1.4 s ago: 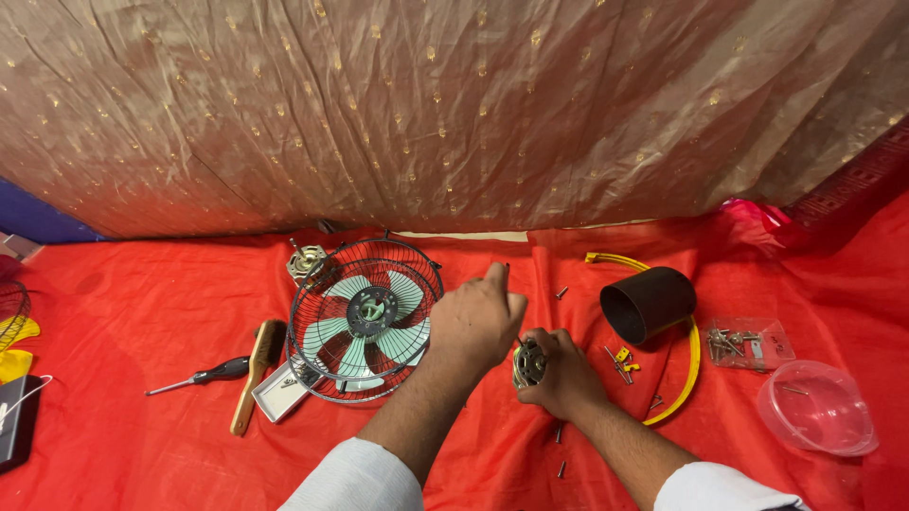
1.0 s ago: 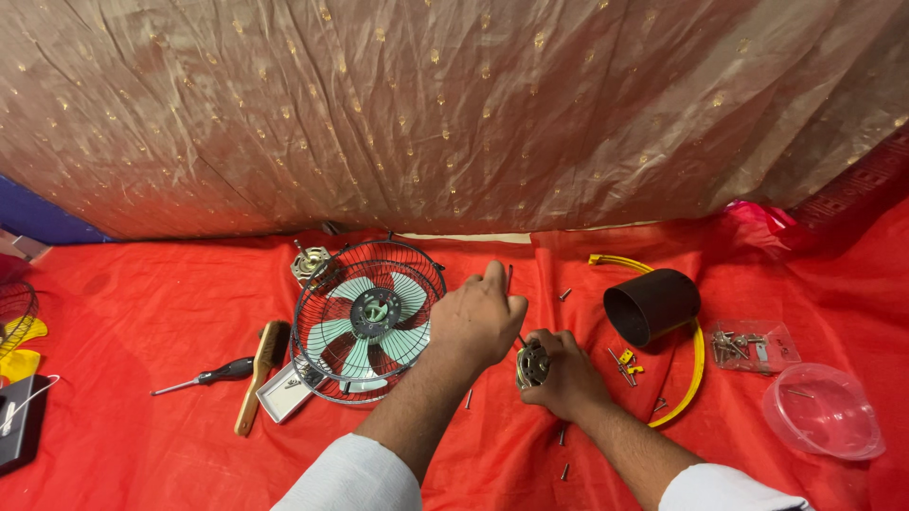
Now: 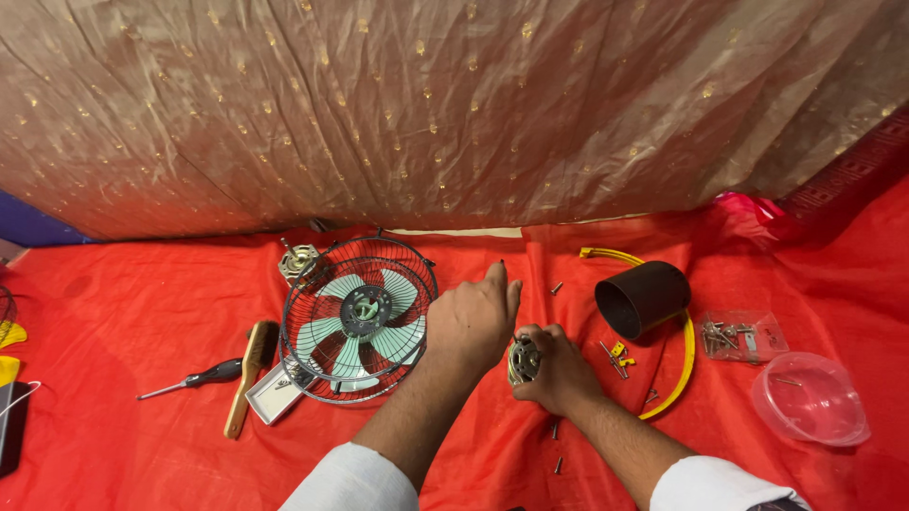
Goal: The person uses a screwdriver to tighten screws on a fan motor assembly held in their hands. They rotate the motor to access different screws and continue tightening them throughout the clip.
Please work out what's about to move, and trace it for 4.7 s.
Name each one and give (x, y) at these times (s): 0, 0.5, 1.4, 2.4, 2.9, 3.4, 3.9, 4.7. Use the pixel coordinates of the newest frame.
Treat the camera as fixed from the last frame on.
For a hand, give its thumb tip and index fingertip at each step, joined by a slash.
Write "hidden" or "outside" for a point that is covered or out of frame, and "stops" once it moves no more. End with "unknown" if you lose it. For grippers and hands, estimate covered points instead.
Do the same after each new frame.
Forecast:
metal fan motor: (524, 361) (524, 361) (526, 365) (536, 369) (550, 412) (537, 403) stops
dark-handled screwdriver: (513, 338) (512, 338) (466, 299) (464, 339) (468, 330) stops
left hand: (515, 287)/(492, 289) (515, 295)/(497, 283) (481, 284)/(475, 289) (484, 419)/(474, 359) (530, 369)/(522, 347) (514, 348)/(496, 354) (507, 351)/(509, 368) (512, 355)/(512, 372)
right hand: (519, 391)/(523, 333) (520, 394)/(523, 337) (522, 396)/(523, 337) (530, 396)/(531, 339) (557, 371)/(547, 365) (549, 369)/(525, 369) (539, 373)/(533, 355) (543, 379)/(532, 370)

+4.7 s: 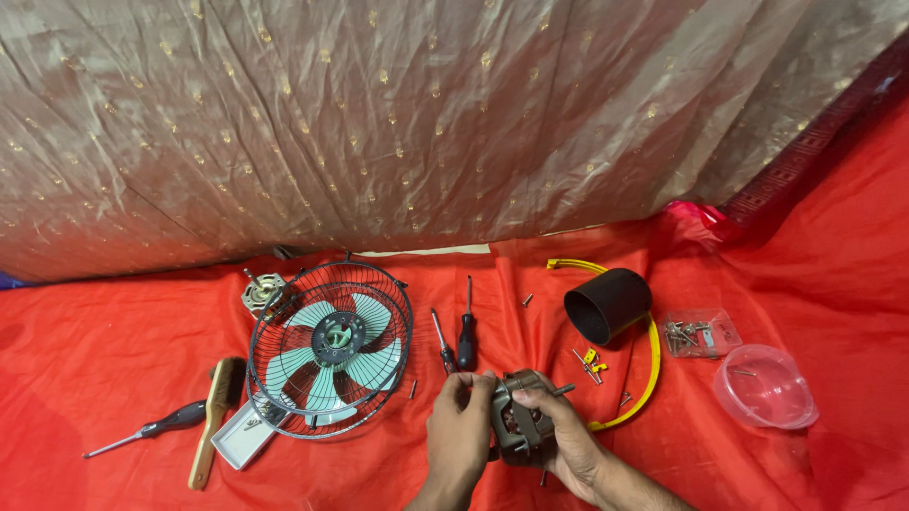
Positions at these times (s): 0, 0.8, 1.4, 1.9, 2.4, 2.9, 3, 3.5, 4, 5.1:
left hand: (488, 369)/(489, 386) (493, 355)/(487, 366) (488, 368)/(488, 380) (484, 373)/(485, 383) stops
right hand: (520, 390)/(508, 382) (524, 370)/(508, 367) (519, 377)/(507, 377) (514, 382)/(507, 380) stops

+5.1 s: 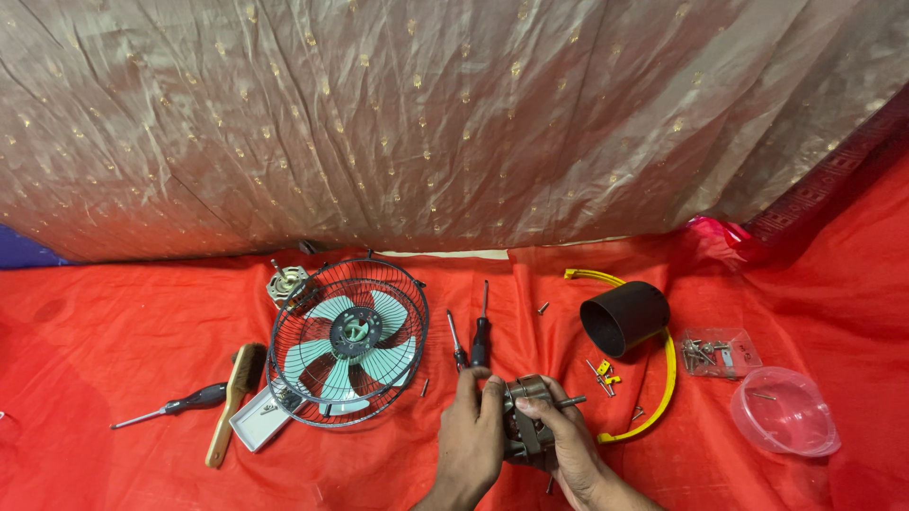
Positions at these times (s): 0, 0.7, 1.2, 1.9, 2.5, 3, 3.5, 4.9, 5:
metal fan motor: (528, 417) (527, 417) (528, 417) (525, 354) (516, 387) (516, 392) (520, 398) (503, 398) (504, 397)
left hand: (492, 381)/(490, 384) (494, 376)/(495, 386) (492, 378)/(494, 387) (489, 323)/(501, 331) (471, 349)/(491, 360) (472, 356)/(484, 360) (476, 362)/(495, 376) (461, 363)/(486, 380) (459, 364)/(479, 366)
right hand: (523, 394)/(516, 388) (522, 393)/(516, 387) (523, 398)/(516, 385) (528, 335)/(520, 331) (514, 365)/(510, 361) (517, 370)/(509, 366) (521, 377)/(513, 372) (501, 375)/(503, 368) (502, 374)/(505, 366)

